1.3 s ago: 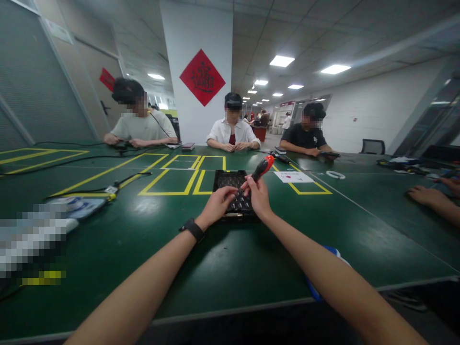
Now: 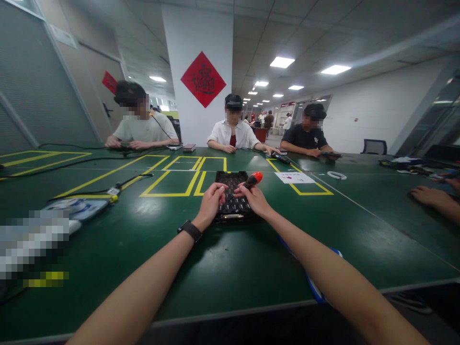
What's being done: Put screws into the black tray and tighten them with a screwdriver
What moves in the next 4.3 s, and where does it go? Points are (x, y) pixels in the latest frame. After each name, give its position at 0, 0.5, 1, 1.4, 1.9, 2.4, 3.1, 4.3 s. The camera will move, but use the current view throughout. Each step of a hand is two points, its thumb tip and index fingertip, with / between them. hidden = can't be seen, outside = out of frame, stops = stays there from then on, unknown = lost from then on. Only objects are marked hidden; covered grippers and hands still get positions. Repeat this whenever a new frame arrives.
red and black screwdriver: (249, 184) (267, 177) (261, 176) (260, 176) (264, 177) (260, 177) (254, 173) (251, 173)
left hand: (223, 188)/(227, 188) (236, 197)/(237, 203) (239, 200)/(241, 210) (240, 201)/(241, 212) (242, 202)/(241, 206) (247, 204)/(245, 206) stops
right hand: (241, 185)/(238, 186) (266, 176)/(259, 178) (256, 178)/(251, 181) (255, 179)/(251, 182) (259, 177)/(254, 181) (254, 179)/(254, 180) (250, 183)/(246, 180) (252, 182)/(245, 180)

